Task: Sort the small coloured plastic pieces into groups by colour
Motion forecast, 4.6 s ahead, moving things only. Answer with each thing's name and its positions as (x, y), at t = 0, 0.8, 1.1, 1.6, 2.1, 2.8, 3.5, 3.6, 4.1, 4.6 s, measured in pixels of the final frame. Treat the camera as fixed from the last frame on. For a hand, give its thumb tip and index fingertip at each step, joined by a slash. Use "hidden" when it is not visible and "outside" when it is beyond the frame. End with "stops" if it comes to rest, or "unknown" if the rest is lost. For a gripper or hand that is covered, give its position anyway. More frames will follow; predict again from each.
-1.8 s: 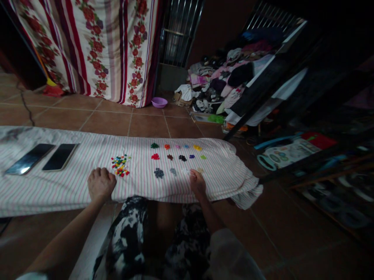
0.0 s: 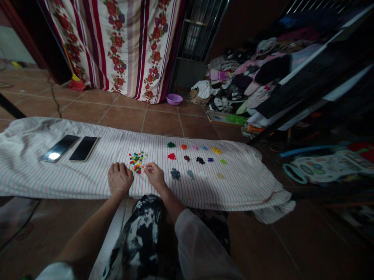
small white plastic piece: (144, 167) (163, 167) (183, 168) (207, 173) (205, 174) hidden hidden hidden hidden hidden
right hand: (145, 168)/(144, 168) (162, 170)/(159, 168) (185, 171)/(182, 168) (209, 175)/(206, 172) (206, 177)/(204, 172) (201, 172)/(197, 168) (146, 164)/(142, 163) (145, 164)/(142, 163) (146, 164)/(145, 163) (150, 165)/(149, 163)

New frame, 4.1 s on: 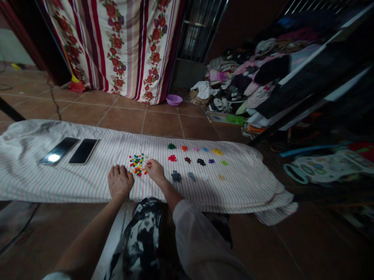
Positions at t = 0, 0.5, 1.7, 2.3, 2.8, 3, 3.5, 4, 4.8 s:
small white plastic piece: (146, 164) (149, 166) (207, 181) (207, 181) hidden hidden hidden hidden hidden
right hand: (147, 166)/(146, 165) (151, 168)/(150, 165) (208, 183)/(207, 179) (208, 183)/(207, 180) (209, 181)/(207, 178) (189, 177)/(186, 174) (145, 170)/(142, 168) stops

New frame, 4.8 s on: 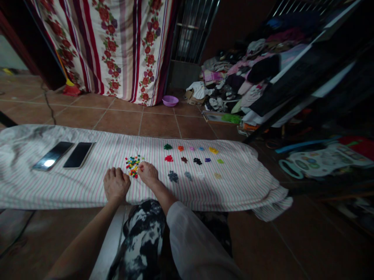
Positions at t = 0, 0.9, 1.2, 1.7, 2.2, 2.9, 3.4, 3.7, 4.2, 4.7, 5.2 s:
small white plastic piece: (139, 166) (143, 163) (148, 166) (178, 167) (202, 171) (204, 173) hidden hidden hidden hidden hidden
right hand: (140, 170)/(139, 168) (144, 167)/(141, 164) (150, 169)/(148, 167) (181, 173)/(177, 169) (205, 175)/(201, 172) (207, 178)/(203, 171) (202, 176)/(200, 171) (172, 169)/(168, 166) (139, 166)/(133, 165) (137, 164)/(135, 166) (140, 164)/(136, 162)

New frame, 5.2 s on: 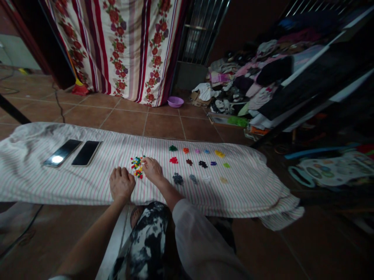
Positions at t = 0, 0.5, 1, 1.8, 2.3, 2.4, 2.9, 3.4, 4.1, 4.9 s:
small white plastic piece: (143, 162) (165, 166) (206, 174) (205, 177) hidden hidden hidden hidden hidden hidden
right hand: (145, 165)/(141, 163) (168, 170)/(164, 167) (209, 178)/(204, 175) (206, 181)/(204, 176) (206, 180)/(202, 176) (206, 180)/(202, 176) (209, 178)/(205, 174) (189, 171)/(184, 168) (141, 168)/(135, 168) (140, 167)/(136, 166)

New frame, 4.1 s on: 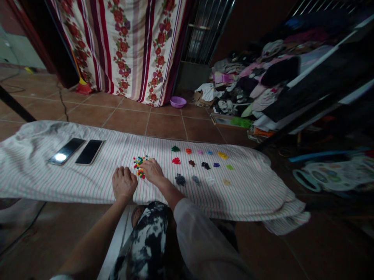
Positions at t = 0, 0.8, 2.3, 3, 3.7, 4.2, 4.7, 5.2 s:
small white plastic piece: hidden (139, 164) (214, 182) hidden hidden hidden hidden hidden
small white plastic piece: hidden hidden hidden hidden hidden hidden (137, 164) (163, 164)
right hand: (143, 168)/(138, 168) (142, 167)/(138, 166) (217, 187)/(214, 181) (207, 183)/(204, 178) (141, 169)/(139, 169) (139, 169)/(138, 169) (138, 169)/(136, 169) (165, 167)/(162, 166)

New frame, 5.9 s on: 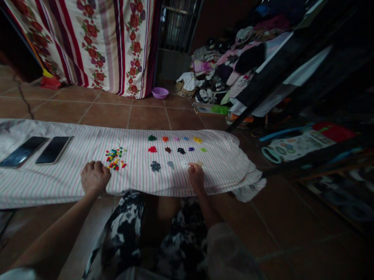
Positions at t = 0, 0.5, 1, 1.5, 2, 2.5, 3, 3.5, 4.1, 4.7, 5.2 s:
small white plastic piece: hidden hidden hidden hidden hidden hidden (106, 158) (131, 151) (190, 160) (187, 161) hidden
right hand: (192, 168)/(188, 165) (189, 171)/(187, 164) (190, 169)/(187, 164) (178, 163)/(176, 158) (116, 164)/(112, 165) (110, 161)/(110, 162) (106, 160)/(105, 163) (133, 154)/(130, 152) (193, 163)/(189, 160) (191, 165)/(187, 160) (176, 157)/(173, 153)

